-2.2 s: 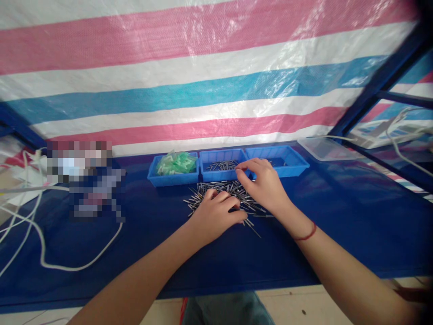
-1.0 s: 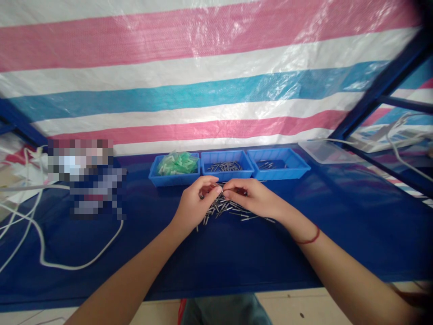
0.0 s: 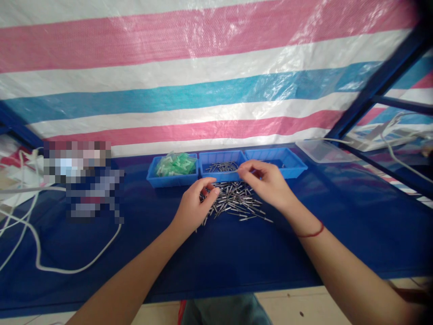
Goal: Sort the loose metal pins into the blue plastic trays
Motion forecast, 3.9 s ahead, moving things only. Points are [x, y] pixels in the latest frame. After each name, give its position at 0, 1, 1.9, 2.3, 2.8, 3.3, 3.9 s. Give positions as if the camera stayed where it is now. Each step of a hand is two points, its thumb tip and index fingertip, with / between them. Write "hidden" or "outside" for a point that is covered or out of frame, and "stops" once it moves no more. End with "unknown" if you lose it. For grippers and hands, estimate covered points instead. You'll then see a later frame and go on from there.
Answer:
metal pin: hidden [218, 190] [225, 188] [224, 188] [222, 185] [262, 164] hidden
left hand: [217, 191]/[217, 183] [215, 195]/[221, 192] [222, 197]/[224, 197] [222, 197]/[225, 195] [216, 191]/[219, 189] [225, 202]/[228, 202] [238, 216]/[236, 216]
right hand: [240, 171]/[240, 177] [244, 201]/[245, 202] [228, 190]/[228, 189] [227, 188]/[226, 189] [226, 190]/[224, 192] [267, 159]/[267, 159] [242, 172]/[240, 176]

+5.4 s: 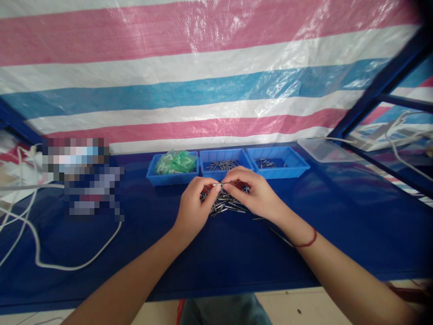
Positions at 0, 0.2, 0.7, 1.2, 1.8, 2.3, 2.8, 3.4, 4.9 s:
metal pin: [280, 237] [280, 237] [280, 237] [273, 231] [220, 185] [214, 179] [218, 176] hidden hidden
left hand: [217, 188]/[218, 188] [218, 190]/[218, 185] [260, 242]/[268, 237] [264, 225]/[262, 226] [216, 185]/[215, 178] [212, 180]/[212, 180] [214, 184]/[216, 187] [227, 205]/[228, 194] [220, 193]/[222, 192]
right hand: [225, 187]/[222, 188] [233, 179]/[229, 181] [267, 154]/[268, 149] [255, 161]/[250, 162] [222, 190]/[220, 195] [217, 184]/[215, 188] [224, 182]/[222, 182] [260, 155]/[260, 151] [226, 185]/[225, 188]

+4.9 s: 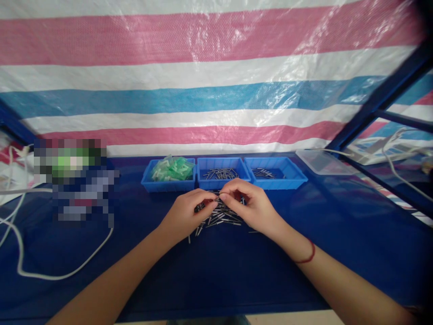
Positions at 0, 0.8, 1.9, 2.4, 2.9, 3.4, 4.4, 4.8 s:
metal pin: hidden hidden hidden [218, 202] [217, 196] [217, 195] [264, 166] hidden
left hand: [216, 204]/[218, 203] [211, 198]/[211, 198] [218, 218]/[216, 216] [215, 205]/[215, 206] [214, 201]/[214, 196] [214, 200]/[214, 196] [204, 209]/[195, 214] [188, 248]/[184, 254]
right hand: [222, 197]/[222, 200] [223, 197]/[222, 199] [239, 181]/[237, 184] [222, 205]/[219, 208] [221, 205]/[218, 209] [220, 203]/[218, 206] [260, 164]/[258, 168] [254, 168]/[255, 160]

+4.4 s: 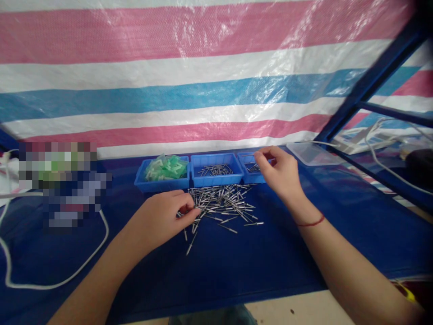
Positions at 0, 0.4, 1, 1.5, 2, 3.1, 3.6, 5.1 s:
metal pin: [191, 243] [191, 239] [212, 200] [212, 200] [212, 194] hidden hidden hidden
left hand: [199, 207]/[190, 212] [184, 246]/[181, 252] [210, 204]/[209, 208] [211, 207]/[210, 209] [205, 200]/[205, 199] [202, 218]/[202, 205] [203, 208]/[201, 210] [206, 194]/[208, 192]
right hand: [253, 159]/[251, 163] [246, 163]/[247, 155] [215, 200]/[215, 201] [215, 200]/[217, 204] [218, 196]/[217, 199] [253, 164]/[256, 162] [222, 190]/[222, 194] [212, 199]/[209, 203]

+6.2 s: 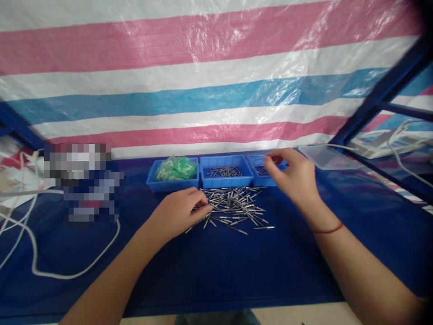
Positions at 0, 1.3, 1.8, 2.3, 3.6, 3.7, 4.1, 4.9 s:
left hand: [211, 210]/[205, 209] [218, 201]/[217, 204] [218, 201]/[219, 200] [216, 198]/[218, 197] [203, 230]/[194, 230] [201, 226]/[195, 231] [205, 215]/[201, 218] [209, 200]/[209, 204]
right hand: [265, 162]/[264, 162] [218, 213]/[217, 214] [219, 208]/[217, 211] [220, 203]/[221, 205] [265, 165]/[264, 161] [257, 168]/[256, 165] [234, 188]/[231, 186] [224, 197]/[224, 196]

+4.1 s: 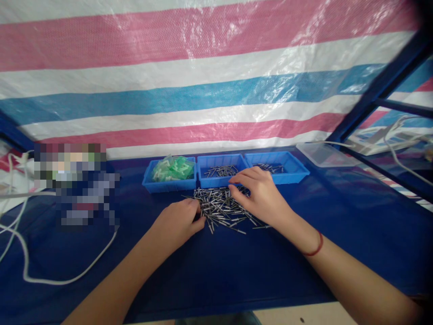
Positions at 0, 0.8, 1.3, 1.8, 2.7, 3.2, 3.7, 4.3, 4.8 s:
metal pin: hidden [207, 197] [218, 197] [215, 195] hidden hidden hidden hidden hidden
metal pin: hidden hidden hidden hidden hidden [202, 206] [215, 197] [216, 197] [217, 190]
left hand: [203, 216]/[199, 219] [207, 201]/[206, 204] [216, 205]/[216, 207] [212, 198]/[213, 199] [204, 223]/[198, 231] [201, 208]/[200, 216] [214, 201]/[213, 207] [213, 201]/[213, 207] [211, 200]/[210, 201]
right hand: [232, 187]/[229, 186] [222, 198]/[221, 196] [221, 196]/[220, 198] [222, 200]/[219, 202] [247, 172]/[247, 172] [233, 186]/[230, 188] [219, 196]/[220, 199] [219, 195]/[219, 199] [227, 192]/[224, 197]

